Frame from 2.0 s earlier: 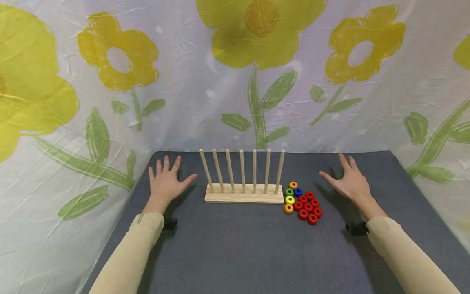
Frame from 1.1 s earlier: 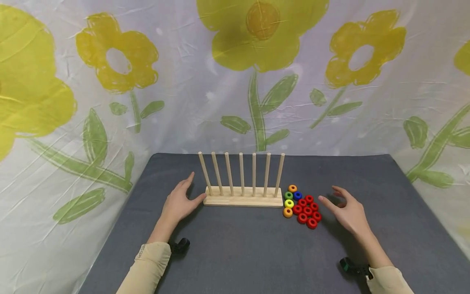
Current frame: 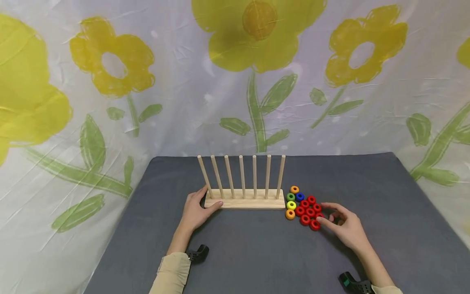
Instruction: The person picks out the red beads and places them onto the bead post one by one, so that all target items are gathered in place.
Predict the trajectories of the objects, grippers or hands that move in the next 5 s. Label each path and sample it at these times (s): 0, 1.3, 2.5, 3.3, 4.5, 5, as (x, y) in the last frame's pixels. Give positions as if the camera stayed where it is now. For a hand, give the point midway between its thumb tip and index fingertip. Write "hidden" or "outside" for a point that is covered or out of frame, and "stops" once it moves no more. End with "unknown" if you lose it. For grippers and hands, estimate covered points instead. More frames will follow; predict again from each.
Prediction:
red wooden ring bead: (320, 217) (319, 218) (320, 216) (320, 210) (311, 202) (307, 197)
right hand: (311, 210) (312, 217) (312, 216) (312, 211) (303, 203) (297, 198)

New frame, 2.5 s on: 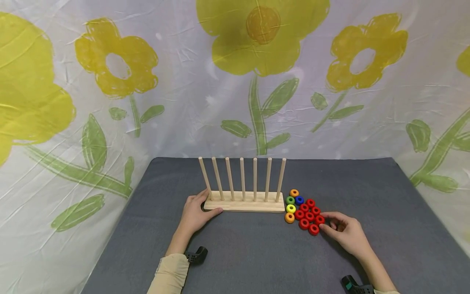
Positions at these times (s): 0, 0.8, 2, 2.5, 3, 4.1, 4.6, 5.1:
red wooden ring bead: (319, 220) (320, 214) (311, 205) (307, 200) (305, 199) (300, 188) (300, 183) (299, 178)
right hand: (312, 219) (311, 214) (302, 206) (297, 201) (297, 199) (294, 189) (293, 184) (292, 179)

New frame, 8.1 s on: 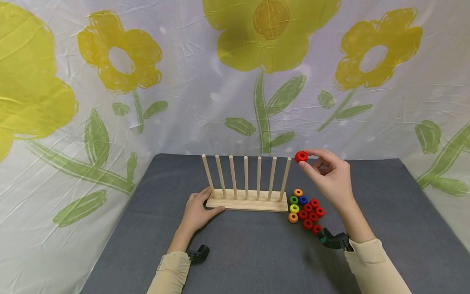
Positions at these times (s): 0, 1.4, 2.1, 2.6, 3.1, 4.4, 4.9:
red wooden ring bead: (301, 157) (297, 154) (293, 155) (292, 155) (290, 157) (290, 160) (289, 161)
right hand: (295, 158) (291, 155) (288, 156) (286, 156) (284, 158) (284, 161) (283, 162)

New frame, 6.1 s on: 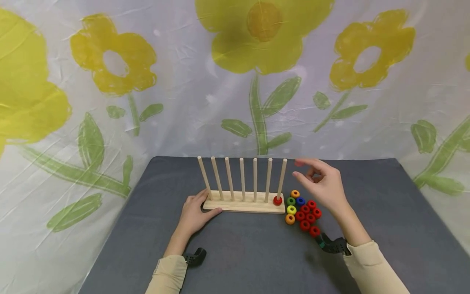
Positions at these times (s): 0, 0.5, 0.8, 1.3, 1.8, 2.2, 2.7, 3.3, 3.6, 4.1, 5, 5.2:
right hand: (287, 168) (291, 174) (293, 178) (297, 186) (302, 191) (306, 195) (308, 200) (310, 204) (312, 206) (310, 214) stops

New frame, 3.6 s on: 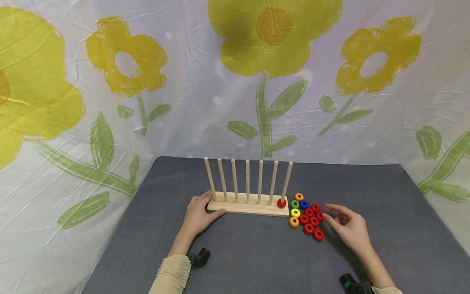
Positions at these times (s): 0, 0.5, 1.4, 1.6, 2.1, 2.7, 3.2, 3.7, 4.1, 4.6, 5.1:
right hand: (316, 209) (314, 216) (313, 219) (313, 219) (315, 219) (315, 217) (313, 215) (314, 213) (314, 212) (314, 212) (312, 209)

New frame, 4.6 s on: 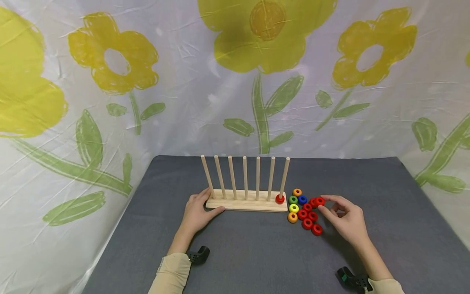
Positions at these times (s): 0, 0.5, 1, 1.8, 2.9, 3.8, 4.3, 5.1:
red wooden ring bead: (319, 201) (317, 198) (316, 195) (312, 192) (305, 187) (301, 184) (300, 182) (298, 179)
right hand: (312, 201) (310, 199) (310, 196) (306, 192) (298, 187) (294, 184) (293, 182) (292, 180)

